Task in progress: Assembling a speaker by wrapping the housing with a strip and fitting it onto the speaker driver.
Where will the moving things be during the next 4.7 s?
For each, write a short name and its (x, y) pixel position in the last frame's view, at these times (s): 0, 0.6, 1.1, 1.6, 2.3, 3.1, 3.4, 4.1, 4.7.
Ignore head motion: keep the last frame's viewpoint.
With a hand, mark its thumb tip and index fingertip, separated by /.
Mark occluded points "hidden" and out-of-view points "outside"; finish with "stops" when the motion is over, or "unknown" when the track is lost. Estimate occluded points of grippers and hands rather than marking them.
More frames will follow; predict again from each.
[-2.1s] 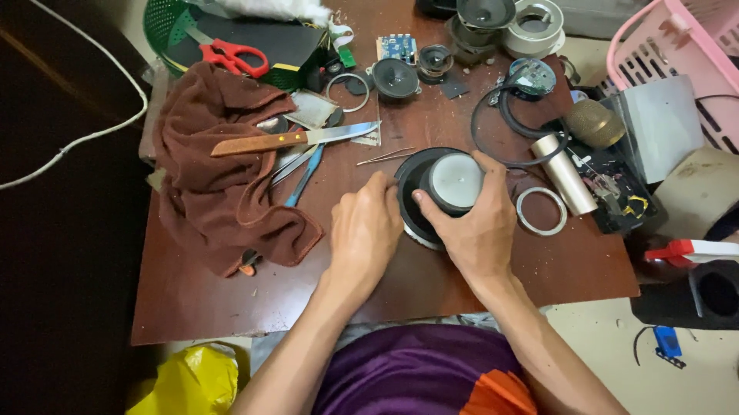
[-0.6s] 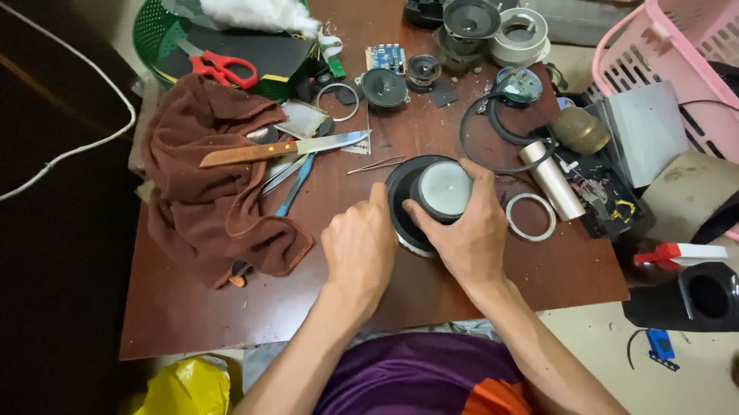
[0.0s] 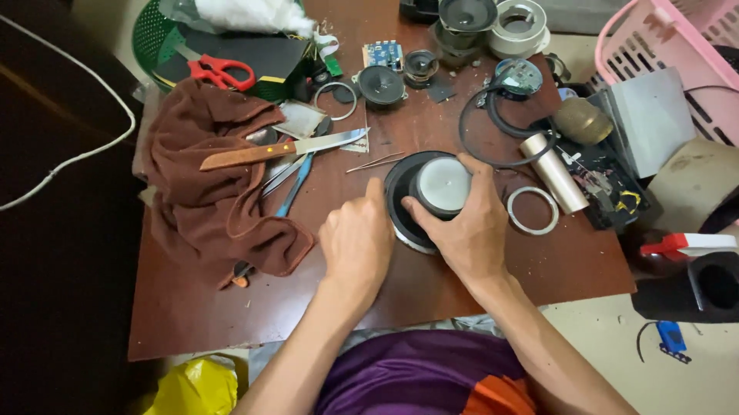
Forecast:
large black speaker driver with silver magnet: (433, 196) (433, 199) (432, 198) (424, 199) (432, 200) (427, 204) (422, 209) (420, 212) (420, 215)
left hand: (376, 210)/(375, 202) (374, 209)/(377, 204) (373, 218)/(376, 214) (368, 210)/(376, 208) (367, 213)/(370, 206) (367, 219)/(372, 219) (367, 225)/(368, 223) (369, 228)/(363, 232) (369, 230)/(366, 233)
right hand: (405, 201)/(460, 158) (404, 203)/(460, 160) (405, 203)/(460, 160) (391, 219)/(409, 191) (417, 197)/(454, 183) (408, 213)/(444, 164) (404, 217)/(440, 170) stops

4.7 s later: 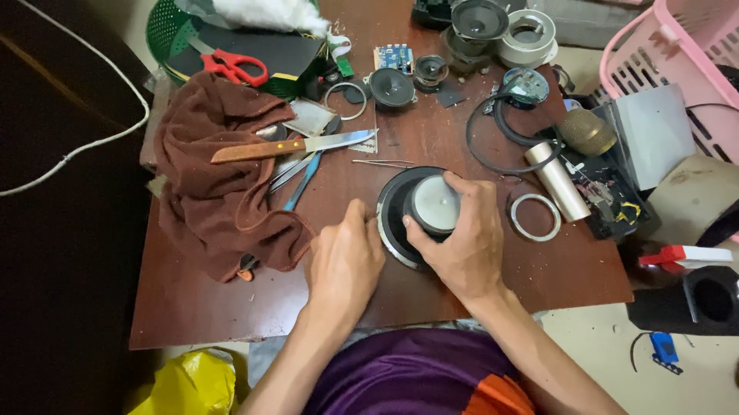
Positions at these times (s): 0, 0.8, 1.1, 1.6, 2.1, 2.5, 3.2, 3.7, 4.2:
large black speaker driver with silver magnet: (426, 213) (424, 214) (422, 216) (414, 196) (409, 191) (419, 194) stops
small dark strip: hidden hidden hidden (345, 202) (351, 183) (357, 184) (350, 182) (357, 185) (357, 182)
left hand: (375, 226)/(371, 229) (371, 225)/(364, 230) (367, 223)/(366, 228) (355, 204)/(364, 186) (346, 188)/(359, 170) (365, 194)/(369, 183) stops
right hand: (407, 219)/(447, 175) (405, 219)/(445, 177) (403, 220)/(443, 176) (396, 205)/(429, 150) (386, 200)/(426, 148) (393, 202)/(437, 151) (396, 201)/(437, 151) (399, 198)/(442, 144) (398, 198)/(441, 144)

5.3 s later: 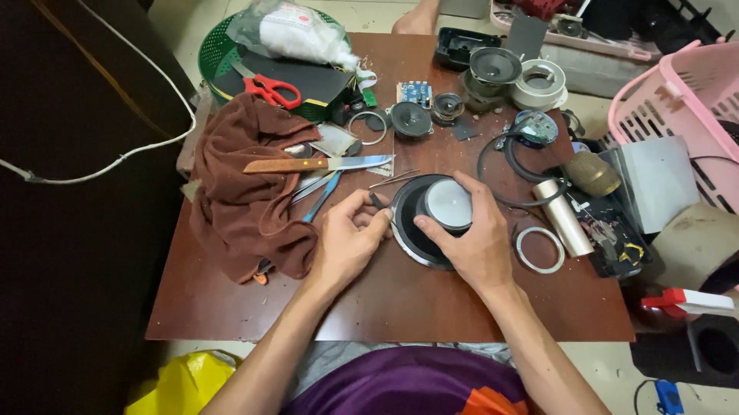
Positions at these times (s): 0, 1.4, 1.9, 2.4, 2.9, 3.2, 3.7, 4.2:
left hand: (385, 217)/(388, 207) (378, 209)/(380, 197) (375, 202)/(376, 192) (377, 199)/(376, 191) stops

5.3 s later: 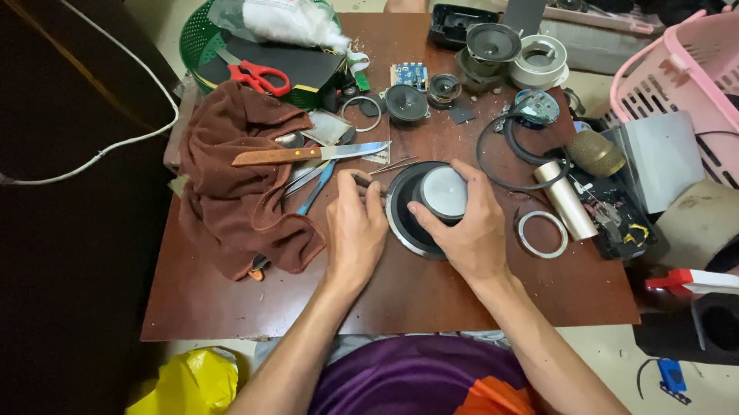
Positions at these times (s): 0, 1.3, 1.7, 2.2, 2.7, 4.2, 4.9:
large black speaker driver with silver magnet: (434, 205) (431, 207) (433, 207) (432, 208) (431, 208) (433, 208) (430, 224)
small dark strip: (363, 183) (363, 181) (362, 180) (363, 182) (363, 183) (371, 184) (365, 199)
left hand: (375, 187)/(372, 182) (374, 186)/(371, 182) (373, 187)/(370, 182) (374, 188)/(371, 183) (375, 189)/(372, 183) (379, 190)/(379, 187) (378, 200)/(370, 201)
right hand: (410, 206)/(455, 162) (405, 205)/(455, 166) (408, 204)/(455, 167) (406, 206)/(454, 167) (405, 205)/(453, 167) (407, 204)/(456, 167) (398, 229)/(449, 179)

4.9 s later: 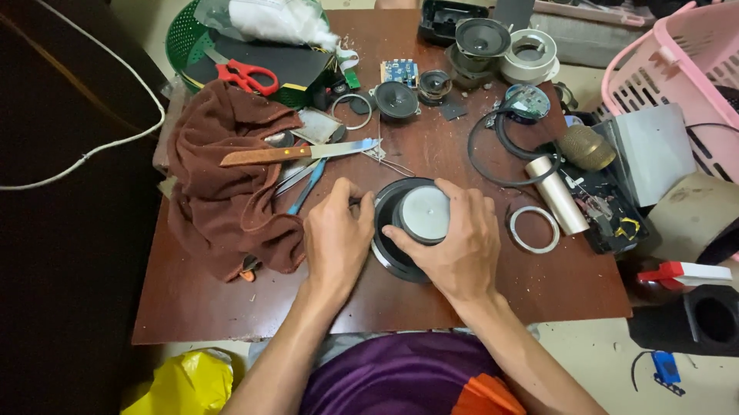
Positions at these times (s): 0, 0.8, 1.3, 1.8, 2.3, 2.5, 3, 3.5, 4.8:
right hand: (389, 230)/(438, 179) (383, 241)/(428, 182) (384, 240)/(430, 181) (399, 212)/(408, 187) (420, 189)/(406, 190) (405, 204)/(401, 193) (416, 197)/(408, 191) (420, 197)/(409, 192) (381, 226)/(422, 179)

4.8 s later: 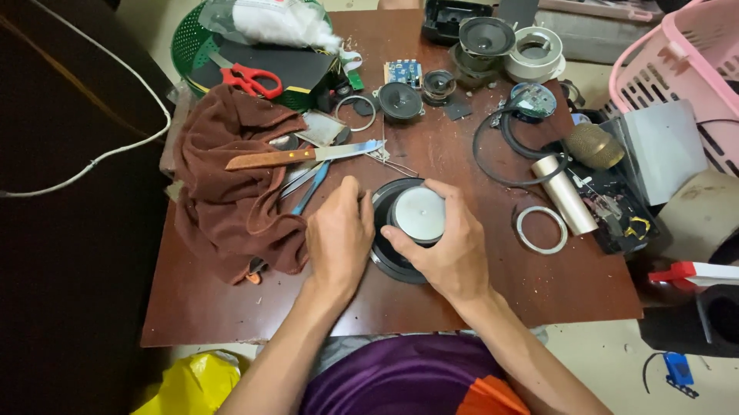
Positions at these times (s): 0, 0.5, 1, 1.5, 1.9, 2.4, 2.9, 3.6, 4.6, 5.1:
right hand: (387, 229)/(428, 182) (386, 229)/(429, 186) (389, 228)/(428, 186) (387, 230)/(428, 185) (388, 230)/(428, 185) (389, 229)/(430, 184) (390, 230)/(430, 185) (411, 216)/(427, 180) (400, 230)/(432, 184) (412, 226)/(444, 178)

